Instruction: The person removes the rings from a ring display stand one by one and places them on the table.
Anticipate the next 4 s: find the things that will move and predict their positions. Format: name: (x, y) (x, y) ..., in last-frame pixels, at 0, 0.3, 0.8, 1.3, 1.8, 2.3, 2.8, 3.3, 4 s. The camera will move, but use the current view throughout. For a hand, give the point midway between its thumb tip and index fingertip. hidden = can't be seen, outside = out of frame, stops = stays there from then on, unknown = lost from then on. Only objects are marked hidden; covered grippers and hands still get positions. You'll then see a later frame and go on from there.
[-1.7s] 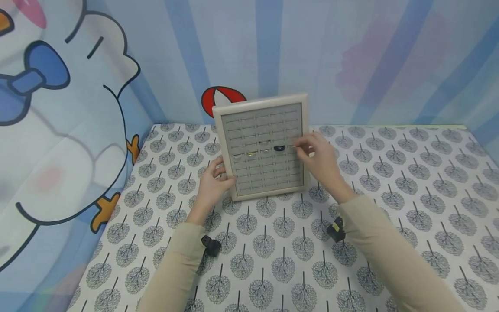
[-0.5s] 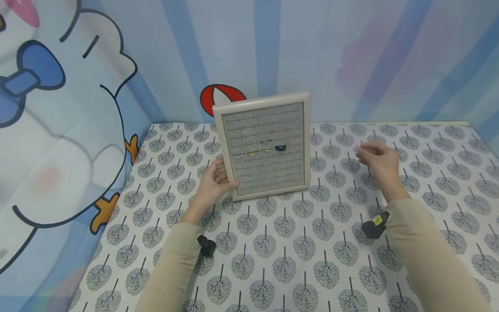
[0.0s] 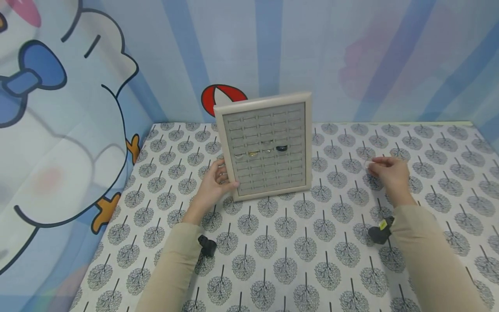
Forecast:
black ring: (281, 148) (281, 148) (281, 148) (281, 148) (281, 148) (281, 148) (280, 148) (282, 148) (301, 138)
right hand: (361, 162) (360, 164) (363, 161) (331, 141) (291, 145) (279, 150) (280, 150) (284, 150) (299, 143)

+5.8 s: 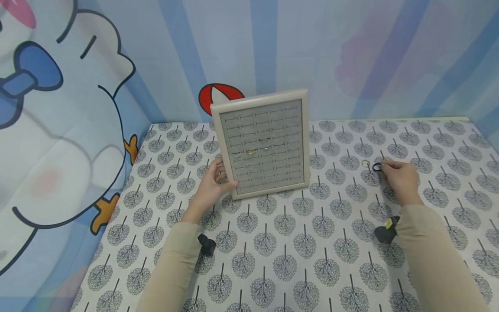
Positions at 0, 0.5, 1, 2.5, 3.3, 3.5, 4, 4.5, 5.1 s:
thin metal band ring: (264, 140) (264, 140) (264, 140) (264, 139) (262, 139) (264, 140) (270, 140) (316, 129) (381, 147)
right hand: (372, 164) (374, 158) (348, 135) (266, 141) (263, 144) (264, 144) (271, 142) (313, 131) (372, 148)

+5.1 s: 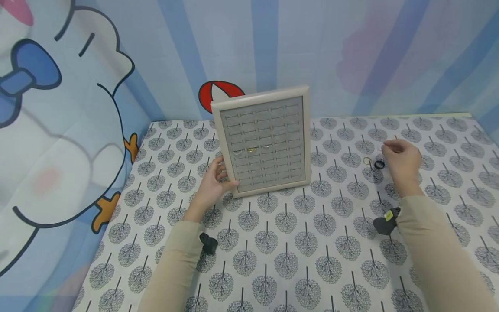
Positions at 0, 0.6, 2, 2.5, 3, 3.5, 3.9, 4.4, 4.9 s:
thin metal band ring: (383, 145) (399, 164) stops
small silver ring: (266, 146) (266, 146) (266, 146) (266, 146) (264, 146) (264, 145) (267, 147) (290, 139) (328, 130)
right hand: (374, 146) (389, 164) (333, 127) (278, 141) (264, 149) (265, 149) (267, 149) (288, 141) (323, 133)

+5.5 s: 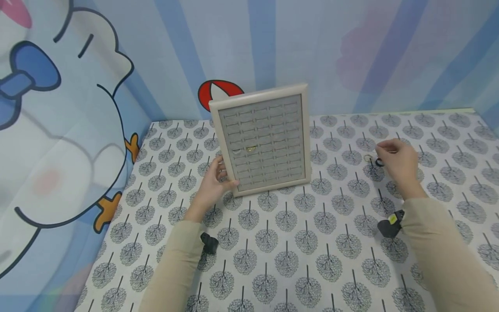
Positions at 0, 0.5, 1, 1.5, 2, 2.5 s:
small silver ring: (376, 147) (390, 161) (391, 167) stops
right hand: (367, 147) (379, 161) (380, 165) (380, 166) (376, 151) (325, 117)

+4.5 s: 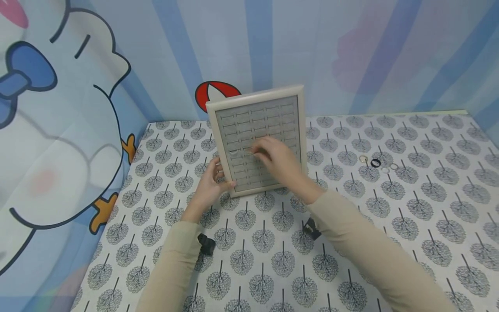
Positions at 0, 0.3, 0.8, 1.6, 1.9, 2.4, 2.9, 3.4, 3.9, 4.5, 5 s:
wide gold ring: (251, 151) (268, 137) (304, 122) (347, 146) (354, 157) (357, 165) stops
right hand: (253, 153) (267, 140) (301, 124) (341, 145) (346, 157) (349, 162) (349, 161) (338, 141) (293, 129) (240, 153) (236, 155)

